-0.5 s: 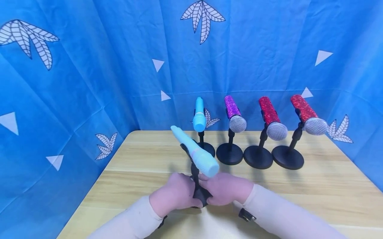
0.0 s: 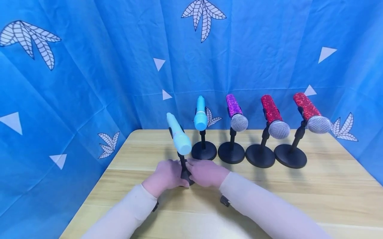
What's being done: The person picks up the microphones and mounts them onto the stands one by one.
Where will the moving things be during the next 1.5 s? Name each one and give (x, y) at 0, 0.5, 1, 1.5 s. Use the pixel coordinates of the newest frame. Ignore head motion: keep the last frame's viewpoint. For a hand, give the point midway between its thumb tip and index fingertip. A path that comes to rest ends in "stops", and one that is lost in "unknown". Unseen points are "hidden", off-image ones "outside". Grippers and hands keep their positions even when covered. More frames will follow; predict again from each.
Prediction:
pale blue microphone on black stand: (181, 149) (172, 134) (172, 129) (173, 128)
left hand: (181, 180) (174, 164) (175, 154) (176, 154)
right hand: (185, 171) (176, 158) (177, 150) (177, 150)

